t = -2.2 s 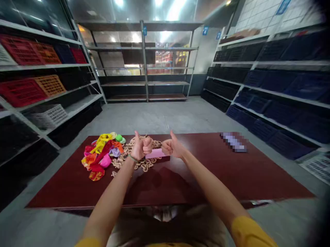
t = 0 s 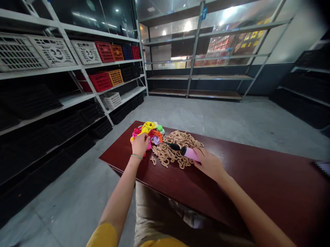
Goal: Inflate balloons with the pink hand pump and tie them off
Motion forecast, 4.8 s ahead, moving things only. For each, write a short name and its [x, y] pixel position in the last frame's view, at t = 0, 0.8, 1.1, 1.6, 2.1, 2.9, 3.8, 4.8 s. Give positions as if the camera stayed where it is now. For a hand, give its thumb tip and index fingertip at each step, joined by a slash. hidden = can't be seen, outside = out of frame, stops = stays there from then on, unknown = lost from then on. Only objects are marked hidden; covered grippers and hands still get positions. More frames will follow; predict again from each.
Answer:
pink hand pump: [190, 153] [210, 153] [206, 154] [207, 154] [204, 154] [201, 150] stops
red Hello Kitty balloon: hidden [176, 129] [173, 129] [177, 130] [183, 131] [153, 105] [154, 105] [172, 114]
left hand: [150, 137]/[149, 139] [178, 130]/[177, 127] [178, 131]/[175, 127] [185, 132]/[179, 128] [191, 135]/[191, 134] [162, 111]/[165, 116] [166, 113]/[166, 118] [186, 127]/[186, 132]
right hand: [197, 159]/[193, 149] [214, 161]/[215, 148] [211, 162]/[210, 149] [212, 161]/[212, 148] [208, 161]/[209, 148] [208, 162]/[207, 150] [208, 163]/[209, 154] [205, 158]/[206, 150]

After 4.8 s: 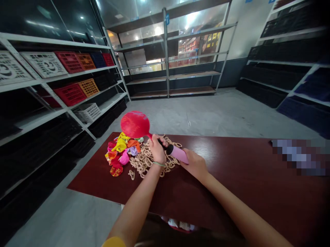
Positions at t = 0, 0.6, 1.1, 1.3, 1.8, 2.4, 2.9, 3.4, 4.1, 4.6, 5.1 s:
pink hand pump: [176, 153] [175, 152] [173, 153] [173, 152] [172, 153] [175, 152] [176, 150] [173, 152] [180, 151] [176, 151] [184, 149]
red Hello Kitty balloon: [135, 124] [120, 117] [116, 121] [112, 115] [116, 122] [142, 117] [126, 118] [110, 121] [126, 126] [135, 125] [127, 150]
left hand: [155, 133]/[157, 138] [142, 125]/[144, 130] [136, 125]/[138, 130] [134, 125]/[137, 130] [137, 127]/[141, 132] [158, 130]/[161, 137] [149, 125]/[154, 131] [135, 121]/[139, 127] [145, 135]/[148, 139] [154, 138]/[158, 142] [153, 137]/[158, 141]
right hand: [182, 159]/[182, 150] [182, 160]/[183, 151] [181, 161]/[181, 152] [181, 160]/[181, 151] [180, 161]/[180, 151] [182, 159]/[183, 151] [183, 159]/[183, 150] [180, 160]/[180, 151] [191, 157]/[188, 148] [186, 157]/[183, 148] [196, 153]/[196, 146]

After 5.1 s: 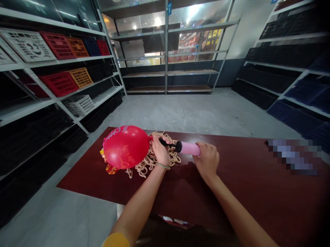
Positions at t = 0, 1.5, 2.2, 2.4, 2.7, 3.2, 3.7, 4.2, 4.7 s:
pink hand pump: [186, 148] [179, 148] [178, 147] [186, 145] [181, 148] [190, 147] [188, 147] [180, 149] [179, 148]
red Hello Kitty balloon: [126, 147] [123, 135] [127, 133] [122, 131] [120, 134] [121, 132] [122, 130] [121, 137] [123, 135]
left hand: [155, 134]/[159, 138] [155, 135]/[159, 139] [155, 134]/[158, 138] [149, 132]/[153, 136] [151, 134]/[154, 137] [150, 133]/[154, 136] [155, 133]/[159, 137] [157, 135]/[161, 139] [151, 132]/[157, 136]
right hand: [197, 151]/[198, 144] [189, 155]/[187, 145] [190, 155]/[186, 145] [200, 150]/[198, 142] [194, 154]/[192, 143] [201, 152]/[200, 144] [198, 152]/[195, 144] [190, 156]/[187, 145] [191, 156]/[187, 144]

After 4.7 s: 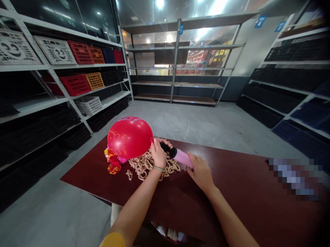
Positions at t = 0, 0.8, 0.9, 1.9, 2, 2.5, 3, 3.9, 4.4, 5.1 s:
pink hand pump: [180, 156] [184, 165] [184, 165] [193, 167] stops
red Hello Kitty balloon: [130, 137] [133, 126] [142, 127] [172, 133] [176, 133] [176, 135] [186, 135] [184, 139] [190, 141] [186, 141]
beige elastic band: hidden hidden hidden hidden hidden hidden hidden hidden [174, 167] [194, 149]
left hand: [155, 138]/[160, 142] [153, 142]/[154, 147] [156, 144]/[157, 150] [164, 155]/[160, 161] [163, 155]/[160, 161] [165, 155]/[163, 159] [164, 151]/[164, 158] [164, 152]/[164, 156] stops
right hand: [190, 166]/[188, 153] [192, 171]/[190, 158] [191, 171]/[190, 157] [174, 156]/[162, 150] [170, 156]/[158, 150] [166, 151]/[161, 149] [175, 150]/[169, 148] [169, 178]/[168, 176] [186, 169]/[185, 167] [193, 141]/[196, 141]

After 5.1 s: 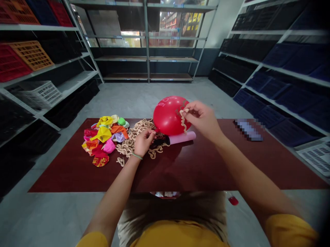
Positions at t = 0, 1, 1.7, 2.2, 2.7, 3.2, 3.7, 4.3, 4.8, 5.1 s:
red Hello Kitty balloon: [173, 116] [172, 113] [166, 111] [160, 108] [166, 111] [176, 112] [176, 114] [170, 115] stops
beige elastic band: [184, 120] [154, 126] [166, 127] [167, 127] [168, 128] [171, 129] [174, 131] [176, 133] [174, 128] [167, 128]
left hand: [155, 132]/[155, 136] [153, 132]/[154, 130] [164, 130]/[164, 133] [164, 130]/[164, 134] [165, 131]/[165, 134] [160, 129]/[161, 129] [162, 135]/[170, 131] [172, 139]/[172, 141] [169, 133]/[168, 139] [170, 135]/[168, 139]
right hand: [182, 112]/[185, 112] [155, 122]/[154, 123] [175, 128]/[173, 130] [177, 123]/[175, 127] [175, 124]/[174, 129] [181, 127]/[179, 129] [181, 126]/[178, 128] [180, 125]/[178, 127] [181, 125]/[181, 120] [175, 130]/[176, 127]

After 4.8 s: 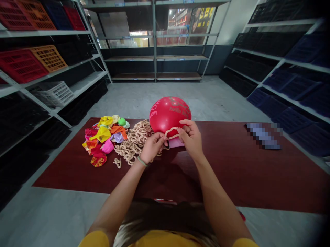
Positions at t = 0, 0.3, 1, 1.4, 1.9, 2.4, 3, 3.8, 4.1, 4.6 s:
beige elastic band: [172, 132] [164, 131] [167, 137] [166, 134] [167, 135] [165, 133] [165, 137] [167, 141] [166, 141] [164, 139]
left hand: [167, 137]/[166, 142] [168, 138]/[167, 142] [171, 142]/[167, 146] [162, 133]/[163, 142] [165, 134]/[166, 142] [163, 134]/[164, 137] [167, 140]/[165, 141] [164, 142]/[165, 142] [165, 142]/[165, 140] [162, 140]/[162, 139]
right hand: [179, 128]/[180, 123] [172, 134]/[174, 131] [170, 136]/[169, 135] [173, 139]/[171, 131] [175, 135]/[172, 133] [170, 139]/[168, 138] [171, 136]/[167, 134] [170, 141]/[168, 141] [169, 142]/[168, 143] [170, 139]/[167, 137]

